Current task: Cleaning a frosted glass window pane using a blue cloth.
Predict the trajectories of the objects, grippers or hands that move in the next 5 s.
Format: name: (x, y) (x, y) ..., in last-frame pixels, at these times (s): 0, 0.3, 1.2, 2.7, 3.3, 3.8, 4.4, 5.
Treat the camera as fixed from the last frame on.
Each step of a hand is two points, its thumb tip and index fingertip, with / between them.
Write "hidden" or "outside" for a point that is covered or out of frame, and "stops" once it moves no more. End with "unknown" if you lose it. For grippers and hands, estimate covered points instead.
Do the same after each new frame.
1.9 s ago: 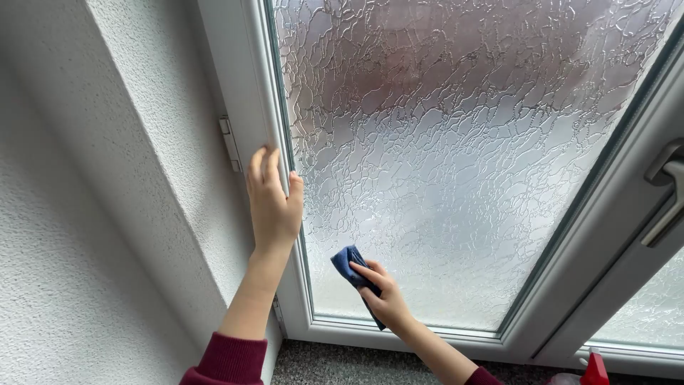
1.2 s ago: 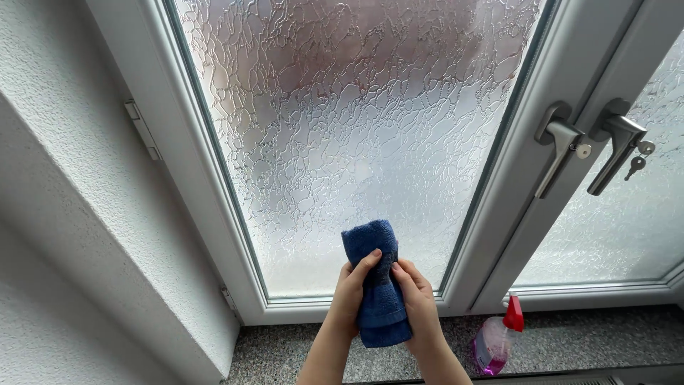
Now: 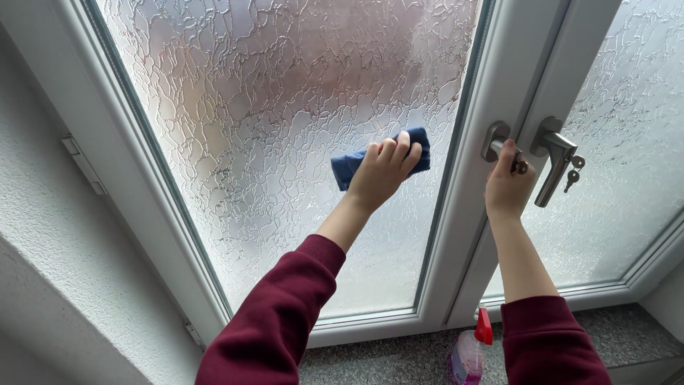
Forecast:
blue cleaning cloth: (381, 158) (362, 241) (402, 241) (305, 230) (352, 221) (336, 142) (420, 165) (374, 262)
left hand: (408, 169)/(414, 147) (363, 253)/(388, 246) (410, 252)/(430, 238) (314, 235)/(336, 228) (357, 230)/(382, 220) (354, 154)/(371, 133) (430, 178)/(449, 160) (375, 270)/(401, 263)
right hand: (511, 142)/(493, 171) (510, 142)/(497, 177) (511, 143)/(501, 176) (513, 145)/(503, 181) (517, 146)/(506, 183) (510, 146)/(499, 179) (511, 143)/(499, 181) (511, 148)/(494, 183)

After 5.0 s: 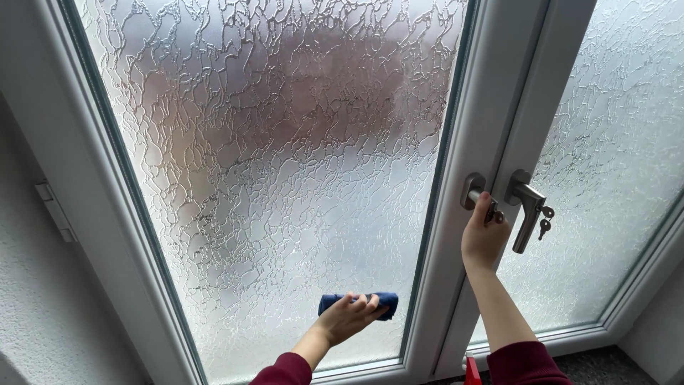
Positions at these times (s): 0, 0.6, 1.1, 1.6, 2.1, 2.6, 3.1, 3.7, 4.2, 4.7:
blue cleaning cloth: (359, 306) (358, 93) (325, 304) (237, 93) (281, 324) (242, 126) (324, 315) (301, 89) (393, 191) (322, 89)
left hand: (360, 314)/(386, 306) (374, 105)/(381, 70) (330, 309)/(356, 309) (260, 100)/(245, 67) (281, 329)/(311, 327) (262, 136)/(268, 112) (323, 320)/(354, 317) (303, 100)/(329, 74) (399, 204)/(424, 191) (342, 99)/(350, 72)

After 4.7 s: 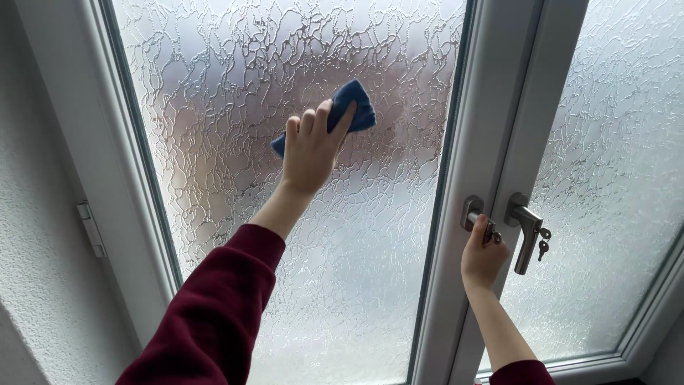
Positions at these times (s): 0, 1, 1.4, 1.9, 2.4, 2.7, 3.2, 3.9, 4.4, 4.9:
blue cleaning cloth: (327, 120) (395, 321) (395, 305) (422, 163) (367, 326) (361, 178) (371, 244) (280, 117) (318, 274) (312, 313)
left hand: (345, 128)/(351, 105) (402, 333)/(418, 323) (397, 315)/(414, 309) (417, 173)/(446, 155) (365, 336)/(386, 334) (357, 194)/(384, 180) (370, 259)/(395, 247) (288, 132)/(302, 113) (312, 283)/(341, 277) (313, 327)/(327, 306)
right hand: (481, 218)/(470, 249) (484, 234)/(477, 249) (485, 232)/(478, 244) (484, 231)/(477, 251) (481, 229)/(474, 248) (482, 230)/(475, 251) (485, 229)/(477, 251) (487, 230)/(478, 252) (489, 231)/(481, 249) (342, 327)/(349, 312)

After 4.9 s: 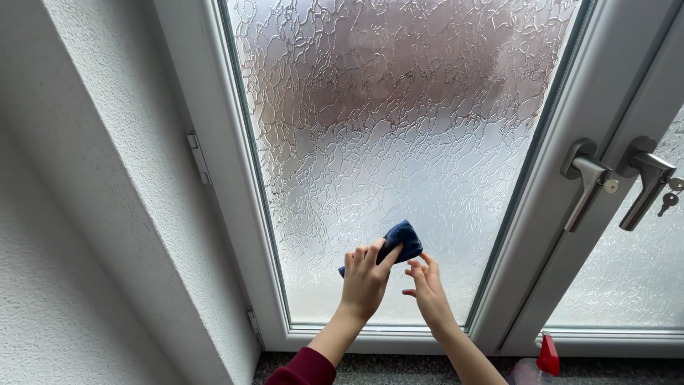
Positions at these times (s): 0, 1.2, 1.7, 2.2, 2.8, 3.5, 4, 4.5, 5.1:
blue cleaning cloth: (385, 249) (372, 274) (361, 96) (337, 270) (310, 87) (329, 281) (390, 114) (338, 210) (511, 43)
left hand: (385, 262)/(400, 244) (238, 150)/(196, 129) (238, 154)/(194, 132) (244, 157)/(197, 132) (232, 151)/(190, 131) (239, 148)/(190, 135) (236, 142)/(187, 130) (235, 139)/(190, 129) (234, 137)/(191, 125)
right hand: (415, 264)/(419, 252) (360, 284)/(342, 275) (341, 92)/(342, 75) (326, 281)/(309, 280) (289, 78)/(266, 64) (321, 297)/(308, 299) (374, 128)/(362, 118) (325, 224)/(305, 224) (487, 45)/(514, 6)

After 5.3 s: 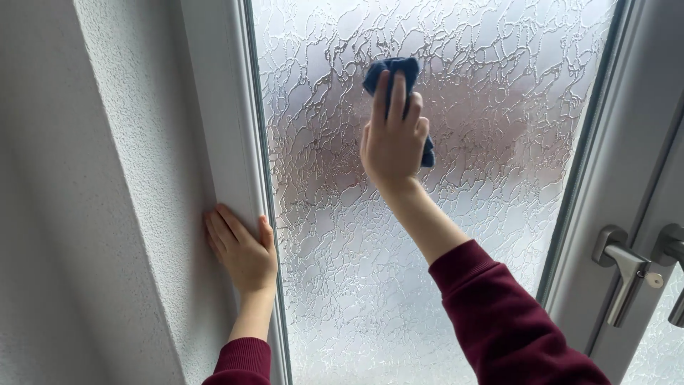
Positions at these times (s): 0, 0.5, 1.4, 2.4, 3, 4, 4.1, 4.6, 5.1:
blue cleaning cloth: (399, 105) (390, 108) (307, 206) (477, 238) (368, 294) (311, 349) (323, 368) (516, 331) (422, 313)
right hand: (379, 116)/(385, 77) (386, 125)/(359, 101) (298, 218)/(277, 199) (456, 254)/(462, 229) (365, 309)/(346, 297) (306, 365)/(288, 358) (320, 382)/(299, 378) (511, 344)/(497, 327) (422, 328)/(398, 322)

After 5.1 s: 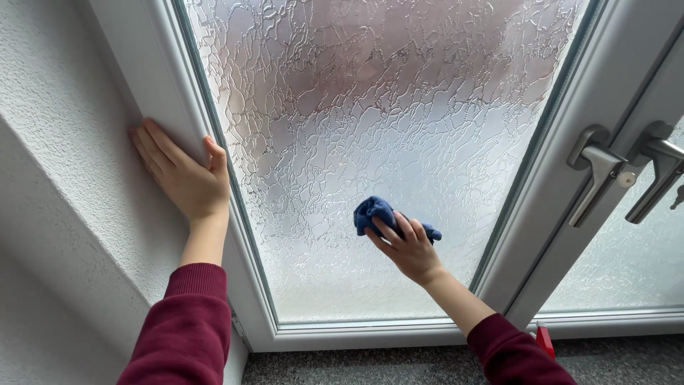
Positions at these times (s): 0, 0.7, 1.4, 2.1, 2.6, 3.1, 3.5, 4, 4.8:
blue cleaning cloth: (390, 221) (518, 18) (501, 75) (349, 174) outside (324, 181) outside (252, 100) (300, 312)
left hand: (210, 137)/(148, 121) (207, 135)/(150, 118) (214, 141)/(154, 121) (213, 144)/(152, 124) (206, 141)/(150, 123) (210, 143)/(150, 125) (211, 143)/(152, 124) (203, 195)/(175, 171) (237, 263)/(204, 253)
right hand: (391, 234)/(366, 230) (495, 36)/outside (485, 101)/(477, 71) (350, 190)/(325, 194) outside (326, 197)/(300, 205) (356, 22)/(319, 6) (247, 119)/(216, 117) (297, 321)/(283, 321)

